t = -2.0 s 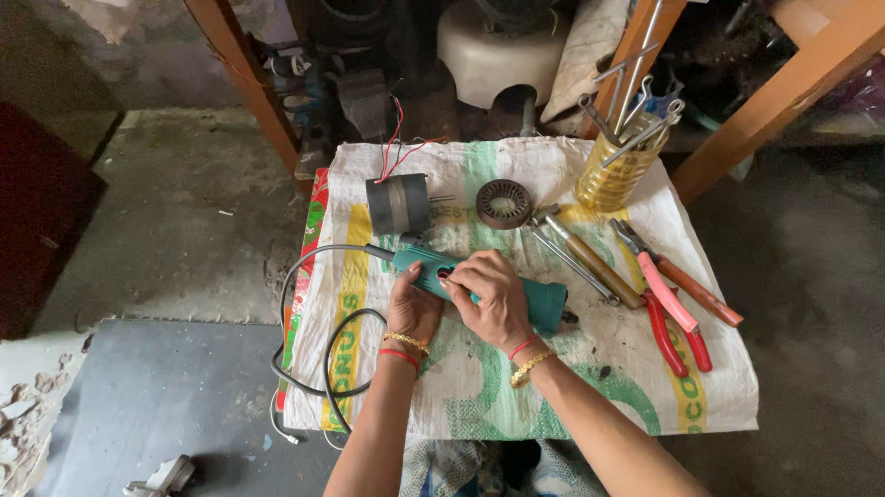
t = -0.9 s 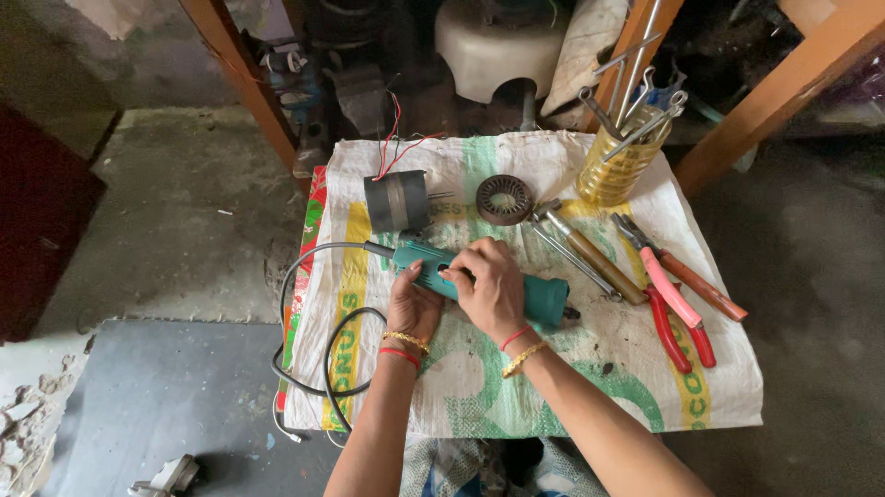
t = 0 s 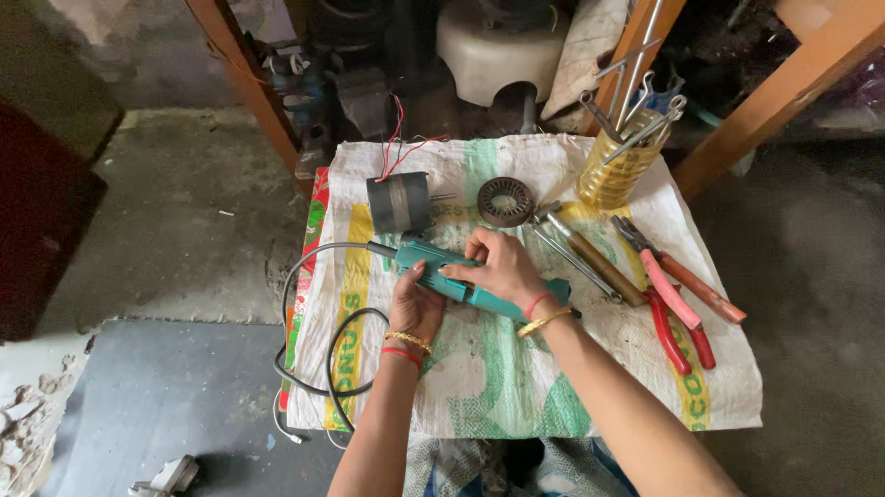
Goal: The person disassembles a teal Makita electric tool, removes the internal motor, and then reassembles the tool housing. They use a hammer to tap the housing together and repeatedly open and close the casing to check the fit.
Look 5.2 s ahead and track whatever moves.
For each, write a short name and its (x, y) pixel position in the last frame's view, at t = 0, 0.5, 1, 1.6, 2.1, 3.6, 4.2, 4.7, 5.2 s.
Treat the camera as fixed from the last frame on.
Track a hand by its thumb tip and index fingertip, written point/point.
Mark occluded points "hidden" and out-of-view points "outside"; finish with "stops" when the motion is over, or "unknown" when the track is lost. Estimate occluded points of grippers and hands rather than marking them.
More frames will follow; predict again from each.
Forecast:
teal corded power tool: (477, 287) (476, 282) (511, 243) (534, 251) (535, 247) (529, 241) stops
left hand: (417, 267)/(422, 260) (418, 270)/(422, 263) (551, 231)/(496, 168) (559, 260)/(533, 193) (559, 264)/(529, 199) (546, 283)/(525, 221) (541, 286)/(525, 228) (546, 290)/(530, 234) (542, 294)/(527, 235)
right hand: (447, 273)/(473, 261) (491, 327)/(508, 276) (493, 290)/(503, 243) (528, 242)/(507, 195) (528, 248)/(509, 202) (523, 197)/(531, 177) (512, 186)/(532, 169) (514, 189)/(531, 169) (513, 194)/(533, 168)

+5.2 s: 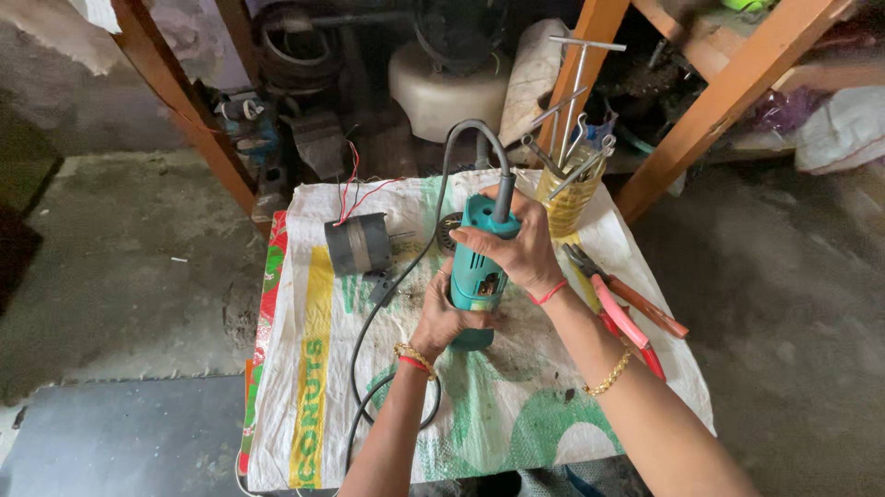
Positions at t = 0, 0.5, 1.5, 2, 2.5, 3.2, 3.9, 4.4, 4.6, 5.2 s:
left hand: (496, 322)/(480, 266) (497, 328)/(482, 263) (491, 326)/(477, 264) (489, 319)/(464, 267) (510, 323)/(441, 274) (523, 307)/(476, 260) (467, 297)/(465, 291) (461, 312)/(467, 291) (461, 330)/(461, 298) (484, 340)/(460, 290)
right hand: (459, 233)/(477, 208) (471, 206)/(483, 198) (457, 226)/(470, 206) (451, 231)/(457, 203) (450, 267)/(458, 205) (506, 272)/(490, 205) (504, 279)/(474, 213) (497, 272)/(470, 209) (487, 278)/(471, 213) (485, 259)/(475, 206)

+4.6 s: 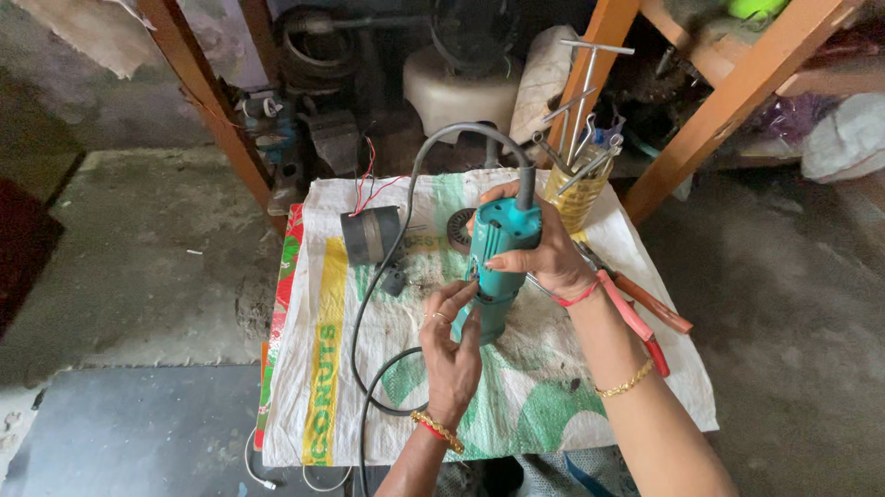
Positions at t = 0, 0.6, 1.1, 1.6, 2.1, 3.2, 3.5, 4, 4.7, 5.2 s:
teal corded power tool: (495, 277) (494, 272) (490, 278) (498, 274) (499, 277) (501, 289) (487, 290) stops
left hand: (476, 317)/(477, 286) (499, 328)/(477, 278) (469, 313)/(433, 271) (512, 329)/(454, 270) (502, 318)/(422, 265) (494, 328)/(472, 254) (484, 328)/(473, 248) (482, 325)/(471, 242) (484, 324)/(472, 254) (480, 330)/(480, 261)
right hand: (505, 265)/(490, 203) (504, 247)/(493, 197) (490, 256)/(479, 205) (501, 240)/(491, 195) (498, 246)/(488, 198) (536, 237)/(540, 231) (506, 239)/(531, 229) (501, 231)/(513, 226) (493, 236)/(514, 230) (523, 235)/(522, 234)

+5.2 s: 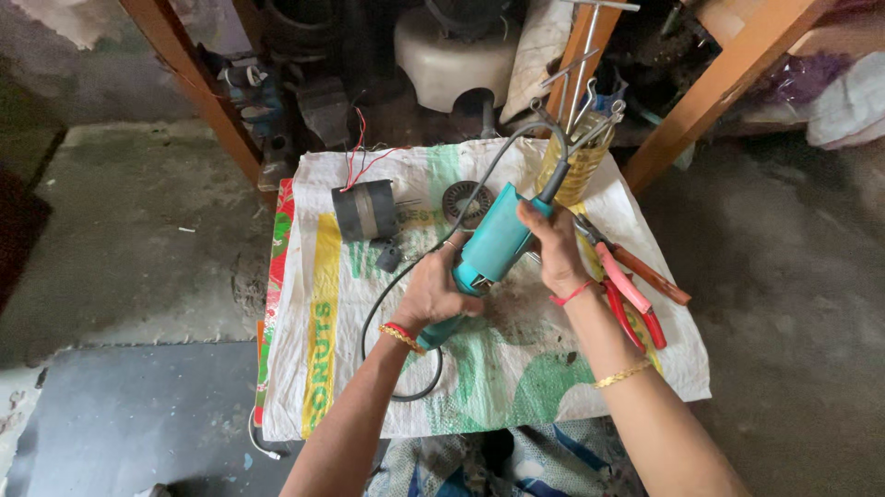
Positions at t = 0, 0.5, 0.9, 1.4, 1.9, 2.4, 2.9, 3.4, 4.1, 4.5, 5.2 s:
teal corded power tool: (477, 269) (473, 283) (462, 274) (458, 272) (451, 267) (430, 268) (387, 265) (406, 271) (427, 275) stops
wooden-handled hammer: (568, 272) (568, 272) (568, 272) (568, 272) (568, 272) (568, 272) (568, 272) (568, 272) (544, 248) (544, 202) (525, 203)
left hand: (475, 307)/(474, 238) (462, 320)/(483, 264) (476, 309)/(446, 262) (473, 307)/(440, 261) (478, 288)/(419, 227) (459, 265)/(426, 246) (389, 275)/(400, 252) (427, 275)/(411, 229) (452, 283)/(441, 232) (450, 281)/(442, 226) (453, 278)/(443, 225)
right hand: (517, 209)/(517, 208) (496, 194)/(499, 195) (476, 206)/(489, 201) (464, 225)/(483, 203) (444, 229)/(471, 180) (408, 229)/(453, 194) (385, 206)/(382, 177) (382, 221)/(393, 198) (530, 241)/(547, 250) (545, 232)/(536, 209) (511, 229)/(508, 189)

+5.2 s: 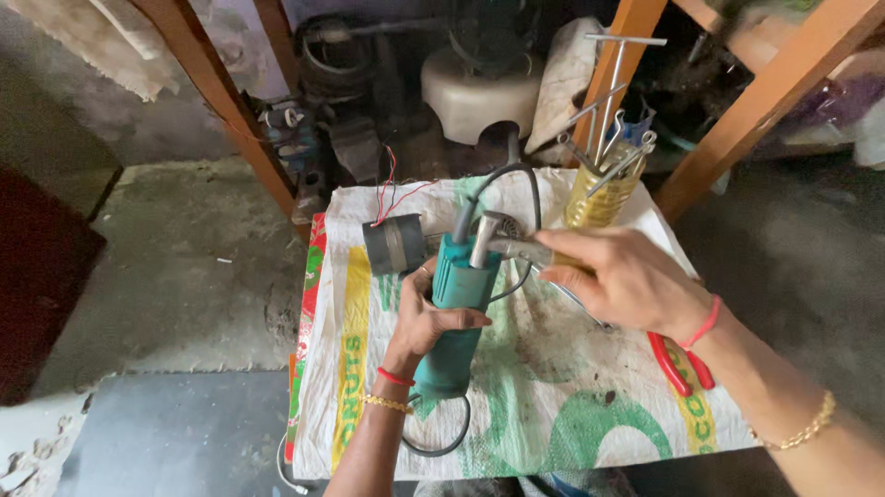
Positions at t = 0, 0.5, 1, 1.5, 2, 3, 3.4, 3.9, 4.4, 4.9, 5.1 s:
teal corded power tool: (455, 313) (452, 312) (457, 319) (456, 327) (460, 326) (411, 309) (467, 279) (479, 270) (493, 280) (496, 284) (505, 283)
wooden-handled hammer: (560, 257) (580, 247) (579, 217) (585, 285) (604, 251) (594, 357) stops
left hand: (482, 320)/(472, 265) (477, 325)/(469, 270) (475, 337)/(472, 278) (476, 351)/(477, 287) (472, 351)/(477, 290) (401, 322)/(426, 278) (455, 302)/(473, 251) (471, 245)/(475, 226) (486, 267)/(496, 239) (489, 278)/(501, 241) (500, 278)/(496, 231)
right hand: (543, 274)/(539, 233) (552, 268)/(548, 236) (561, 230)/(561, 199) (565, 305)/(556, 267) (576, 273)/(572, 240) (433, 399)/(456, 320) (447, 353)/(491, 311) (469, 321)/(509, 291) (505, 289)/(519, 274) (503, 305)/(522, 266) (474, 320)/(532, 268)

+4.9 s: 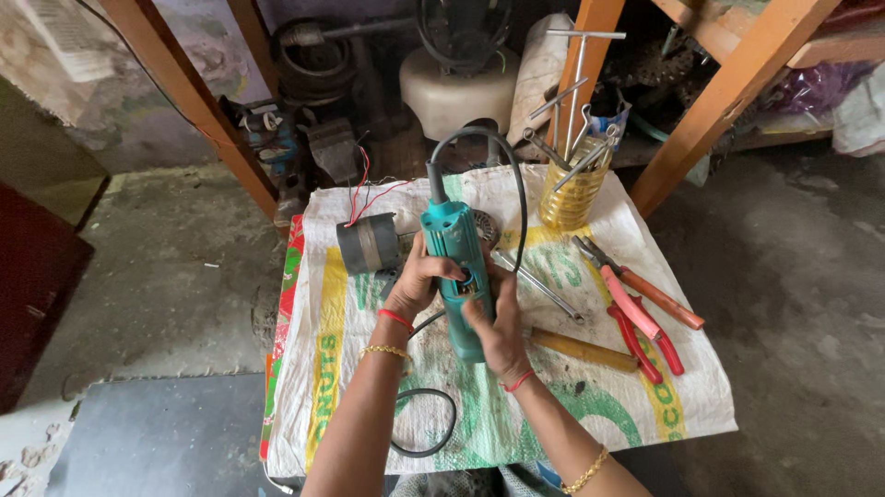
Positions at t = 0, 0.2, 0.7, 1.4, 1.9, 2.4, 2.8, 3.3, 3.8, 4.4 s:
teal corded power tool: (462, 280) (472, 279) (465, 280) (455, 286) (452, 284) (458, 285) (464, 290) (463, 286) (474, 294) (447, 284)
wooden-handled hammer: (567, 347) (567, 347) (567, 347) (567, 347) (579, 286) (575, 217) (565, 207) (556, 166) (574, 207) (586, 316)
left hand: (456, 275)/(468, 238) (468, 275)/(465, 229) (461, 275)/(461, 234) (458, 280)/(459, 237) (452, 283)/(458, 239) (464, 286)/(468, 241) (466, 288)/(469, 239) (470, 292)/(473, 244) (484, 305)/(483, 248) (465, 292)/(443, 261)
right hand: (466, 299)/(487, 261) (441, 316)/(496, 263) (438, 316)/(480, 275) (480, 327)/(497, 302) (566, 276)/(568, 292) (516, 224)/(500, 210) (502, 203)/(491, 178) (498, 174)/(490, 146) (526, 211)/(519, 193) (557, 312)/(556, 296)

